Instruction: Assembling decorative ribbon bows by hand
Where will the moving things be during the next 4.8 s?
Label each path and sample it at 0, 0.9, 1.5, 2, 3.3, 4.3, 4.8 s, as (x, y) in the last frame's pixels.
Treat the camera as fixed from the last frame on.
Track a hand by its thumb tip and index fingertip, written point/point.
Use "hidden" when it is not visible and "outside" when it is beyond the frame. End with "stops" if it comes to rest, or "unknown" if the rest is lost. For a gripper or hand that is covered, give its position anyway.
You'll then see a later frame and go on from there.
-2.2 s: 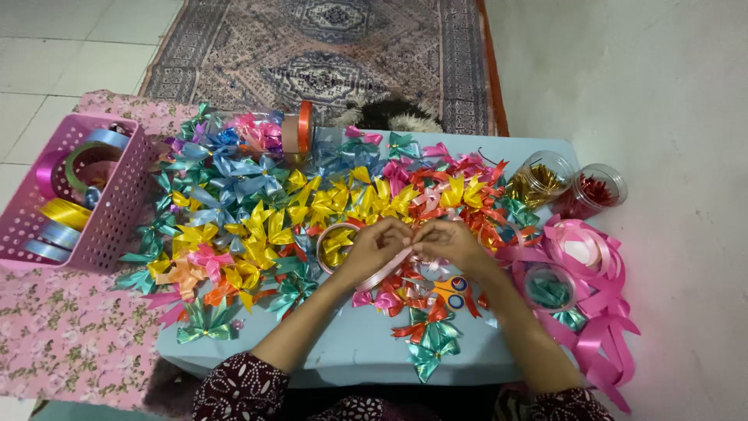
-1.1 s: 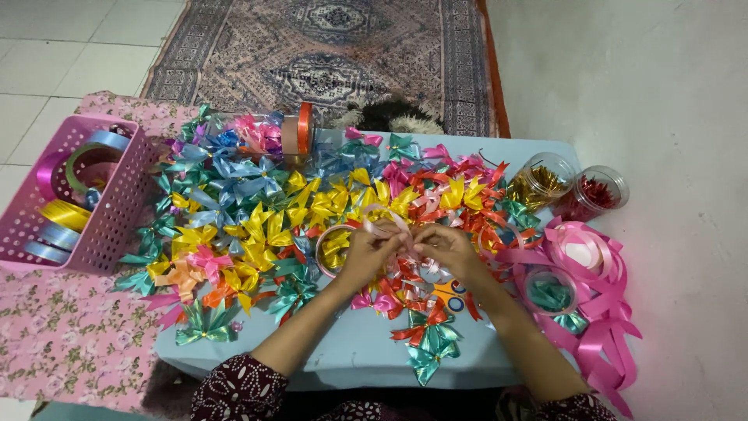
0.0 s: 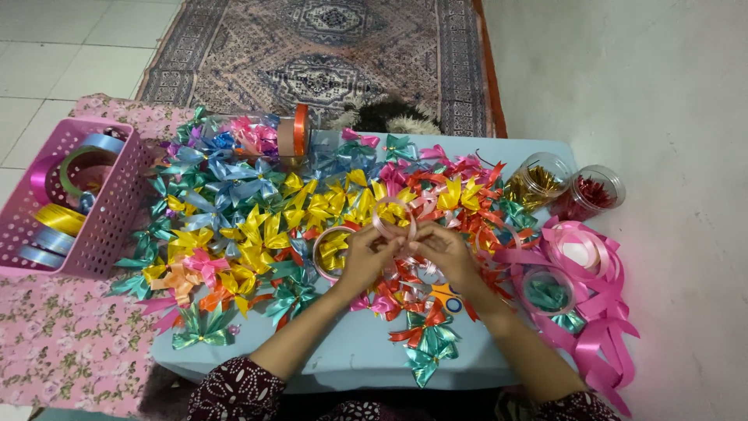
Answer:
light pink ribbon piece: (396, 225) (401, 236) (398, 237) (403, 238) (405, 237) (413, 244) (403, 256)
left hand: (409, 241)/(402, 241) (410, 254)/(406, 243) (411, 256)/(408, 246) (410, 258)/(408, 247) (408, 253)/(409, 245) (408, 269)/(407, 264) (409, 263)/(409, 257)
right hand: (405, 246)/(409, 244) (417, 249)/(415, 231) (414, 250)/(416, 234) (417, 249)/(420, 227) (413, 252)/(420, 217) (429, 241)/(427, 240) (412, 255)/(415, 250)

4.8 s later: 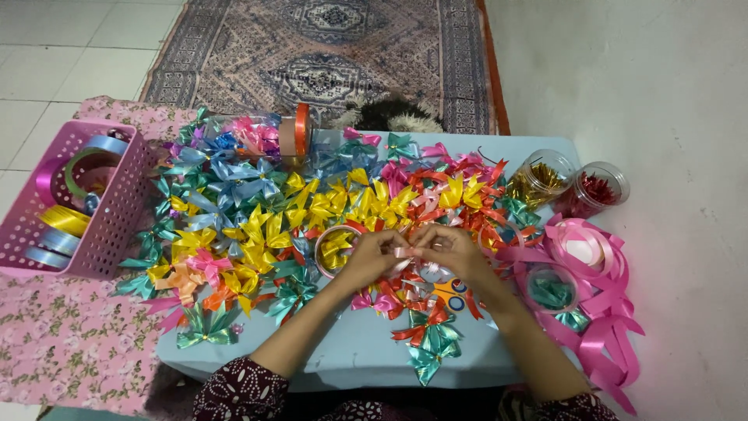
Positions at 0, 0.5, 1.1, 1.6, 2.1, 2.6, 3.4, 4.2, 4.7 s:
light pink ribbon piece: (403, 255) (404, 255) (410, 252) (412, 245) (411, 247) (408, 239) (410, 236) (420, 247) (418, 246)
gold twist tie: hidden hidden hidden hidden hidden hidden hidden (449, 211) (425, 221)
left hand: (409, 263)/(409, 256) (409, 259)/(410, 254) (405, 254)/(409, 251) (401, 248)/(406, 243) (407, 250)/(407, 247) (406, 244)/(407, 239) (411, 244)/(411, 239) (416, 253)/(414, 253) (414, 252)/(412, 252)
right hand: (412, 254)/(415, 250) (418, 255)/(419, 241) (418, 252)/(421, 237) (421, 248)/(421, 225) (423, 244)/(421, 238) (479, 202)/(477, 192) (540, 177)/(528, 174) (455, 206)/(459, 193) (431, 225)/(434, 219)

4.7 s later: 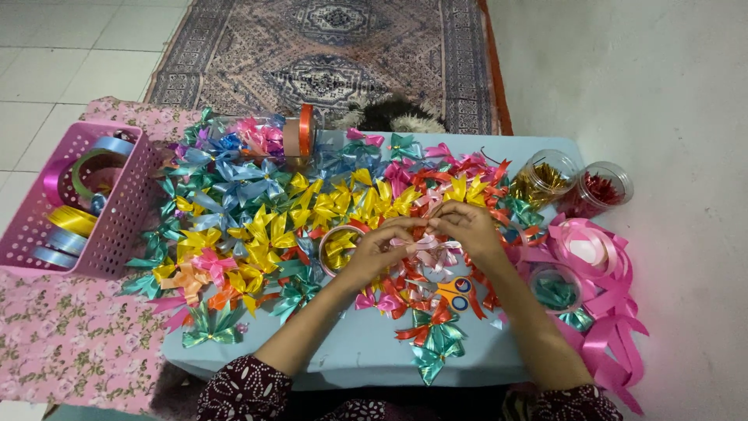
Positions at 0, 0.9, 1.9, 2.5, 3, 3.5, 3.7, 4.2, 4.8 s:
light pink ribbon piece: (421, 246) (413, 236) (388, 215) (386, 209) (401, 223) (410, 226) (414, 229) stops
gold twist tie: (428, 221) (424, 223) (411, 220) (400, 231) (402, 233) (401, 234) hidden hidden hidden
left hand: (416, 252)/(415, 252) (404, 241)/(404, 244) (383, 213)/(384, 215) (373, 209)/(375, 211) (401, 227)/(398, 225) (406, 232)/(405, 231) (408, 236)/(408, 233) (408, 237)/(408, 235) (407, 235)/(405, 238)
right hand: (434, 224)/(436, 219) (433, 225)/(429, 223) (420, 231)/(420, 221) (409, 243)/(409, 235) (409, 241)/(407, 232) (411, 241)/(420, 220) (412, 240)/(416, 222) (409, 240)/(411, 232) (409, 242)/(413, 220)

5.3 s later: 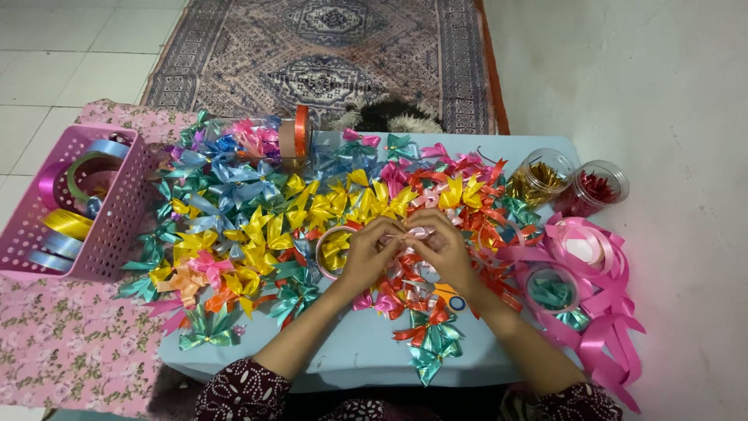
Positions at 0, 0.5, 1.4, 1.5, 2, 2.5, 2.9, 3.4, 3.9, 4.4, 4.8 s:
left hand: (404, 239)/(407, 240) (403, 247)/(405, 245) (404, 242)/(403, 241) (406, 243)/(403, 241) (404, 236)/(398, 222) (405, 238)/(406, 236) (406, 238)/(406, 241) (403, 236)/(401, 237) (403, 236)/(403, 241) stops
right hand: (404, 241)/(406, 226) (406, 245)/(404, 241) (411, 242)/(408, 233) (409, 241)/(409, 234) (409, 238)/(409, 231) (407, 236)/(409, 229) (406, 239)/(407, 232) (408, 244)/(406, 234) (410, 245)/(408, 238) (410, 247)/(405, 244) (412, 245)/(405, 245)

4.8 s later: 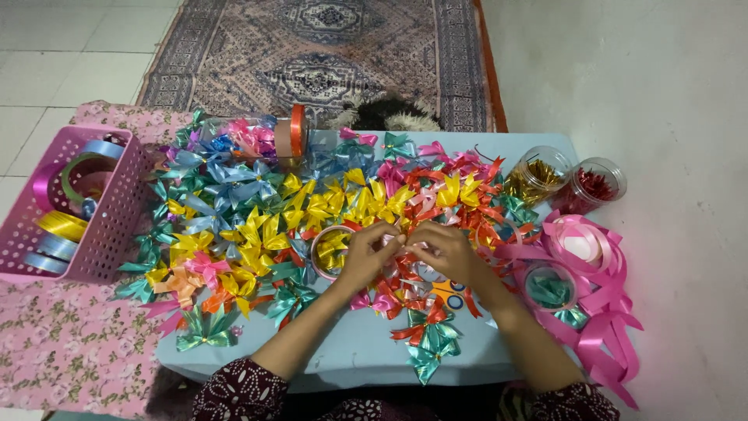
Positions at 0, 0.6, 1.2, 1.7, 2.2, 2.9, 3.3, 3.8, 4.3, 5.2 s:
left hand: (404, 241)/(401, 244) (404, 243)/(409, 240) (404, 244)/(406, 242) (404, 244)/(406, 241) (405, 242)/(406, 242) (397, 239)/(401, 237) (395, 236)/(399, 235) (399, 235)/(399, 235) (399, 231)/(398, 231) (395, 228)/(395, 228)

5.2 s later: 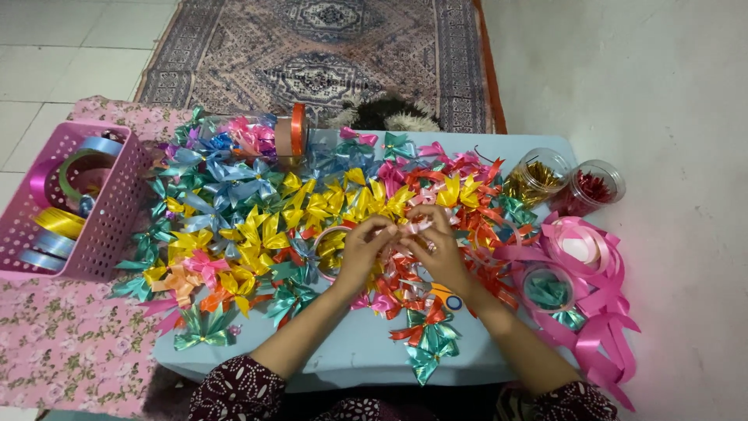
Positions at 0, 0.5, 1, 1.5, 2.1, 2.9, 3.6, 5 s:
light pink ribbon piece: (413, 229) (420, 240) (432, 250) (419, 249) (409, 239) (413, 232) (418, 240) (413, 241)
left hand: (397, 229)/(396, 229) (404, 237)/(404, 236) (414, 245)/(412, 244) (408, 242)/(405, 244) (400, 240)/(401, 239) (396, 228)/(396, 229) (402, 236)/(400, 239) (406, 247)/(402, 248)

